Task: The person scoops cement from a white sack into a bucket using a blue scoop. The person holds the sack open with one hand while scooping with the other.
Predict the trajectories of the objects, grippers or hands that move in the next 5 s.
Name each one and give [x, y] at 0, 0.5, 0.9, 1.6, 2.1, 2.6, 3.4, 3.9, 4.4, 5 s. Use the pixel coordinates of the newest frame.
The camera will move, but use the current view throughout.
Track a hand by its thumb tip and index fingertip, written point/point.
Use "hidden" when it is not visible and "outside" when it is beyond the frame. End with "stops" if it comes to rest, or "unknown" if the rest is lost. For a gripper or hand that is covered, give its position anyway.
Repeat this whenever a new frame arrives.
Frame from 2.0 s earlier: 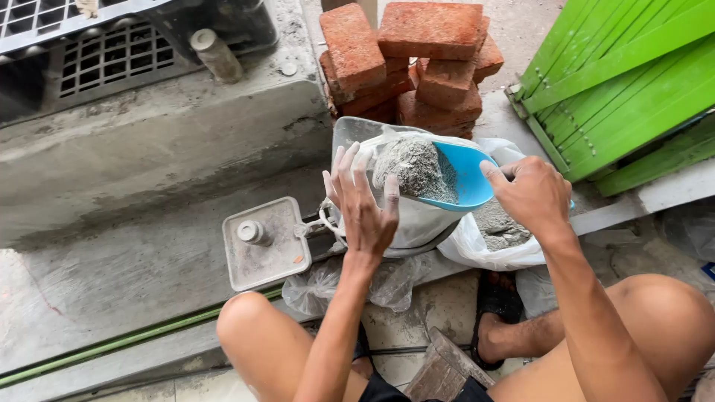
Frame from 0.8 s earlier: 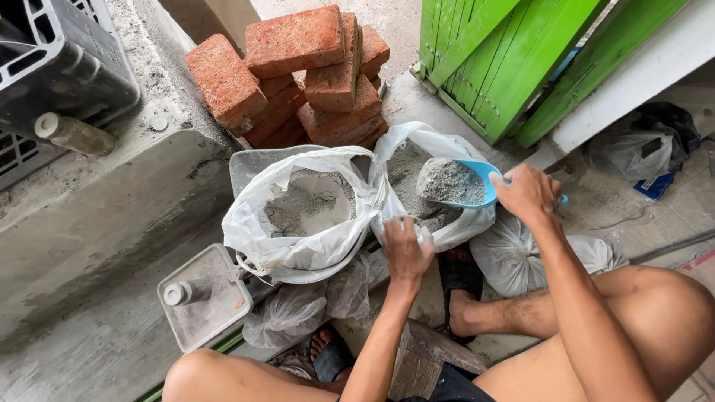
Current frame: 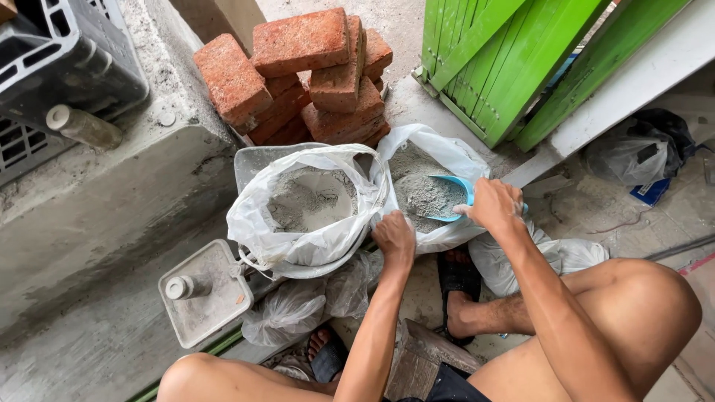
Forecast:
blue plastic scoop: [451, 198] [472, 186] [470, 174] [403, 119] [301, 192] [270, 214] [273, 198] [282, 192] [291, 208] [273, 212]
left hand: [404, 219]/[401, 228] [420, 212]/[411, 207] [452, 224]/[443, 220] [254, 208]/[232, 210] [243, 208]/[239, 208] [259, 198]/[258, 192] [265, 200]/[246, 190] [255, 196]/[255, 193] [241, 203]/[245, 200] [251, 198]/[257, 205]
right hand: [458, 210]/[480, 200] [495, 195]/[496, 194] [496, 182]/[492, 187] [429, 160]/[457, 147] [333, 200]/[333, 182] [270, 205]/[273, 174] [260, 208]/[244, 180] [291, 222]/[269, 206] [310, 231]/[283, 233] [286, 233]/[264, 236]

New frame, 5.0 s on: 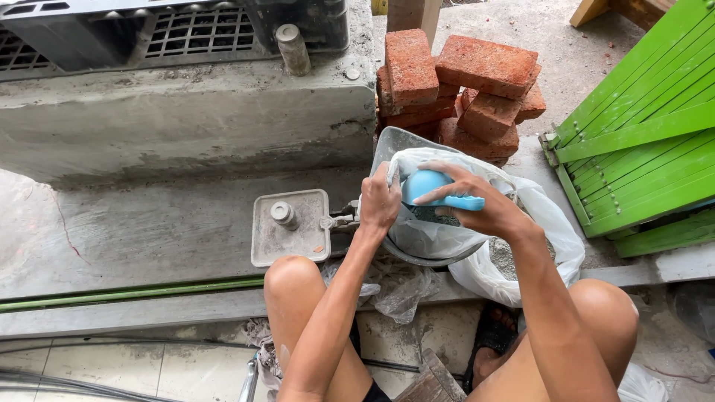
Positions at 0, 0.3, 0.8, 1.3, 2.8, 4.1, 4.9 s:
blue plastic scoop: [430, 190] [444, 202] [481, 168] [497, 165] [456, 185] [455, 193] [482, 196]
left hand: [396, 170]/[395, 179] [395, 172]/[394, 179] [396, 176]/[393, 152] [398, 176]/[399, 152] [474, 149]/[479, 150] [418, 150]/[423, 133] [436, 254]/[423, 261]
right hand: [430, 213]/[412, 206] [452, 225]/[429, 219] [461, 188]/[457, 167] [473, 184]/[471, 160] [441, 201]/[436, 183] [469, 216]/[435, 200] [494, 210]/[481, 180]

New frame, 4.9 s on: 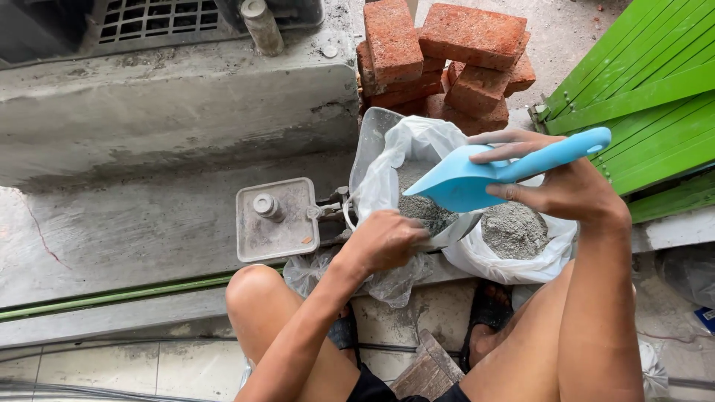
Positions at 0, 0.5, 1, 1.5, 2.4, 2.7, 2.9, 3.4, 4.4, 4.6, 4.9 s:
blue plastic scoop: [475, 179] [466, 190] [455, 202] [418, 200] [450, 207] [424, 189] [424, 179] [460, 162] [456, 167] [450, 167] [448, 167]
left hand: [429, 240]/[415, 247] [411, 257]/[403, 250] [406, 237]/[391, 249] [415, 235]/[402, 245] [384, 182]/[368, 186] [381, 194]/[372, 203] [361, 174]/[358, 185] [405, 186]/[370, 158] [397, 168]/[390, 162] stops
right hand: [487, 193]/[472, 162] [484, 207]/[465, 177] [469, 214]/[451, 183] [428, 220]/[406, 200] [469, 228]/[445, 207] [437, 204]/[414, 191] [437, 202]/[418, 178] [463, 159]/[469, 130] [460, 159]/[468, 143] [455, 161]/[467, 147] [452, 166]/[461, 149]

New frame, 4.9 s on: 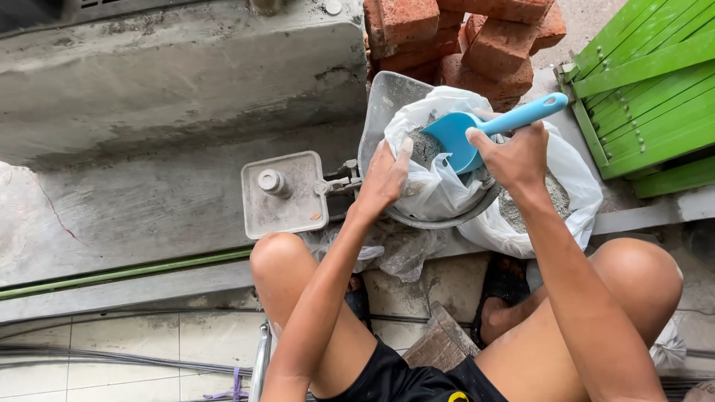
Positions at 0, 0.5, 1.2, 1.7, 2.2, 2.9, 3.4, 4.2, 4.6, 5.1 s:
blue plastic scoop: [465, 137] [456, 142] [461, 148] [476, 144] [499, 120] [520, 111] [505, 117] [492, 120] [487, 123] [473, 132]
left hand: [411, 138]/[402, 134] [415, 139]/[401, 129] [429, 148]/[397, 137] [384, 130]/[393, 125] [376, 131]/[369, 123] [377, 144]/[381, 133] [392, 117]/[411, 104] [392, 109]/[408, 79] [390, 111]/[413, 73] [390, 115]/[410, 77]
right hand: [469, 136]/[479, 116] [461, 138]/[469, 122] [475, 142]/[482, 133] [491, 140]/[503, 132] [534, 108]/[544, 102] [549, 94]/[556, 79] [531, 102]/[538, 85] [511, 105]/[521, 91] [508, 104]/[521, 92] [488, 115]/[502, 99]

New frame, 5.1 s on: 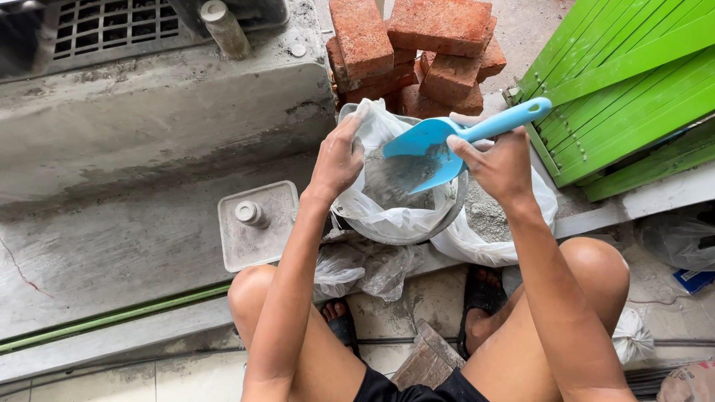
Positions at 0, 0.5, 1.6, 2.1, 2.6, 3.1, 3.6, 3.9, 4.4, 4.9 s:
blue plastic scoop: [431, 152] [412, 157] [409, 169] [429, 152] [426, 157] [452, 156] [445, 166] [443, 168] [437, 170] [430, 172]
left hand: [357, 141]/[372, 107] [363, 148]/[376, 121] [363, 129]/[361, 110] [372, 126]/[371, 117] [379, 132]/[379, 114] [377, 147]/[363, 131] [376, 170]/[371, 168] [384, 171]/[373, 169] [381, 165]/[373, 167] [380, 164]/[375, 167]
right hand: [442, 136]/[453, 122] [418, 150]/[430, 126] [418, 187]/[403, 174] [434, 178]/[425, 162] [430, 176]/[429, 171] [453, 157]/[456, 137] [448, 154]/[459, 145] [452, 154]/[461, 148] [448, 155]/[458, 145] [440, 161]/[450, 159]

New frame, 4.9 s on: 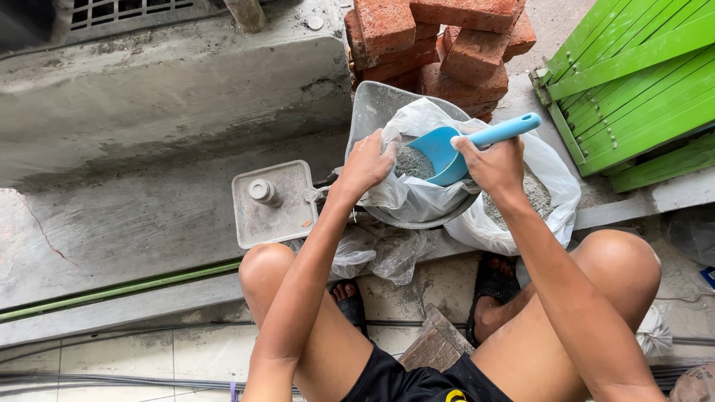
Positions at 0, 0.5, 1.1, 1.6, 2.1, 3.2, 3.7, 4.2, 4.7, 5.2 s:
blue plastic scoop: [447, 154] [433, 152] [432, 151] [434, 150] [441, 144] [457, 124] [464, 130] [452, 135] [481, 116] [484, 121]
left hand: [395, 144]/[390, 148] [396, 137]/[392, 144] [393, 127]/[388, 137] [398, 128]/[386, 135] [391, 131]/[381, 141] [378, 137]/[376, 144] [379, 134]/[393, 110] [385, 125]/[391, 95] [383, 106]/[380, 116] [383, 108]/[386, 114]
right hand: [458, 143]/[469, 141] [443, 139]/[449, 128] [445, 136]/[452, 127] [446, 137]/[453, 132] [452, 136]/[459, 137] [479, 112]/[487, 110] [483, 118]/[492, 112] [470, 126]/[477, 116] [515, 102]/[519, 91] [518, 104]/[522, 95]

